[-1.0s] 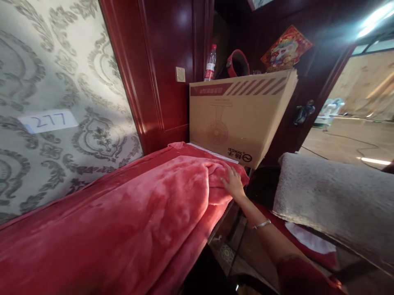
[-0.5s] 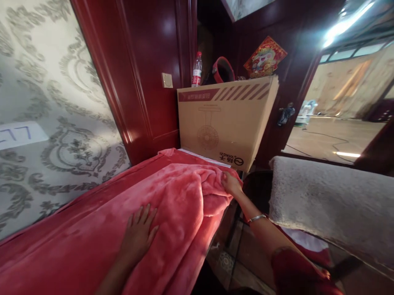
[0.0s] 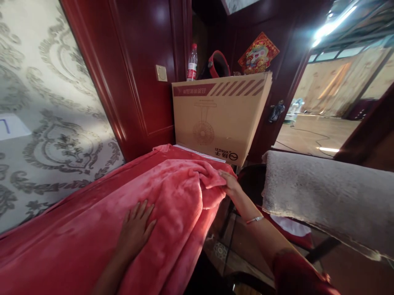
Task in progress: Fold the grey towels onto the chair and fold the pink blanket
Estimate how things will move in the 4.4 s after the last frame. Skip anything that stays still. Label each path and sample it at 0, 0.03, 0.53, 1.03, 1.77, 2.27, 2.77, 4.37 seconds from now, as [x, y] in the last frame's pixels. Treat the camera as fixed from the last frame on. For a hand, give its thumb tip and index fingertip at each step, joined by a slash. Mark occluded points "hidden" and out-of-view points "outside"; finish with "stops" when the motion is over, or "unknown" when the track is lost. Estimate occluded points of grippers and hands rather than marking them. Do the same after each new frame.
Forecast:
pink plush blanket: [132, 223] [132, 223] [129, 229] [126, 233] [129, 228] [106, 257] outside [86, 289]
left hand: [153, 219]/[153, 206] [153, 219]/[152, 206] [153, 219]/[153, 205] [153, 219]/[153, 205] [153, 220]/[153, 206] [123, 208]/[137, 207] [133, 229]/[135, 200] [99, 194]/[100, 199]

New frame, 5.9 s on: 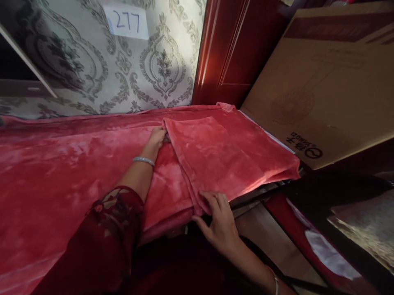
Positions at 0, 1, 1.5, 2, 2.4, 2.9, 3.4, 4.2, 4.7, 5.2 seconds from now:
pink plush blanket: [132, 180] [190, 151] [193, 150] [198, 148] [198, 146] [194, 145] [196, 145] [199, 145] [200, 143] [193, 147]
left hand: [172, 127]/[170, 128] [237, 99]/[236, 90] [196, 121]/[192, 120] [195, 121]/[190, 119] [194, 119]/[190, 119] [193, 122]/[188, 125] [187, 114]/[182, 119] [186, 120]/[181, 125] [187, 118]/[181, 125] [190, 119]/[182, 124]

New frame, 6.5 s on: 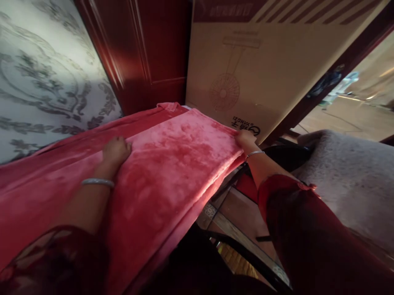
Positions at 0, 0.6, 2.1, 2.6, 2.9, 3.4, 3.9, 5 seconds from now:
pink plush blanket: [129, 184] [102, 211] [84, 237] [48, 267] [39, 270] [58, 265] [107, 204] [138, 173]
left hand: [130, 143]/[123, 142] [83, 165]/[80, 170] [94, 201]/[92, 177] [113, 263]/[120, 241] [124, 281]/[129, 282] [110, 263]/[112, 228] [136, 185]/[133, 165] [150, 174]/[147, 158]
right hand: [235, 136]/[239, 134] [165, 151]/[161, 148] [148, 159]/[143, 147] [166, 180]/[161, 173] [176, 214]/[164, 220] [179, 180]/[176, 164] [188, 144]/[183, 141] [192, 119]/[195, 119]

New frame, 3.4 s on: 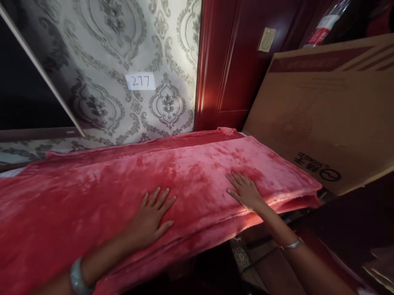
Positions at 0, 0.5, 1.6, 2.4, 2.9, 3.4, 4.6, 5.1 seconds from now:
pink plush blanket: [148, 201] [175, 181] [190, 172] [190, 175] [192, 172] [192, 173] [197, 173] [197, 171]
left hand: [170, 217]/[176, 196] [197, 175]/[197, 162] [203, 174]/[205, 161] [204, 177]/[206, 161] [204, 174]/[207, 159] [203, 177]/[206, 160] [206, 171]/[203, 159] [207, 170]/[203, 158]
right hand: [226, 188]/[226, 175] [242, 160]/[237, 157] [249, 142]/[251, 142] [249, 138]/[250, 138] [252, 137]/[254, 135] [248, 137]/[249, 136] [282, 154]/[286, 159] [289, 160]/[295, 166]

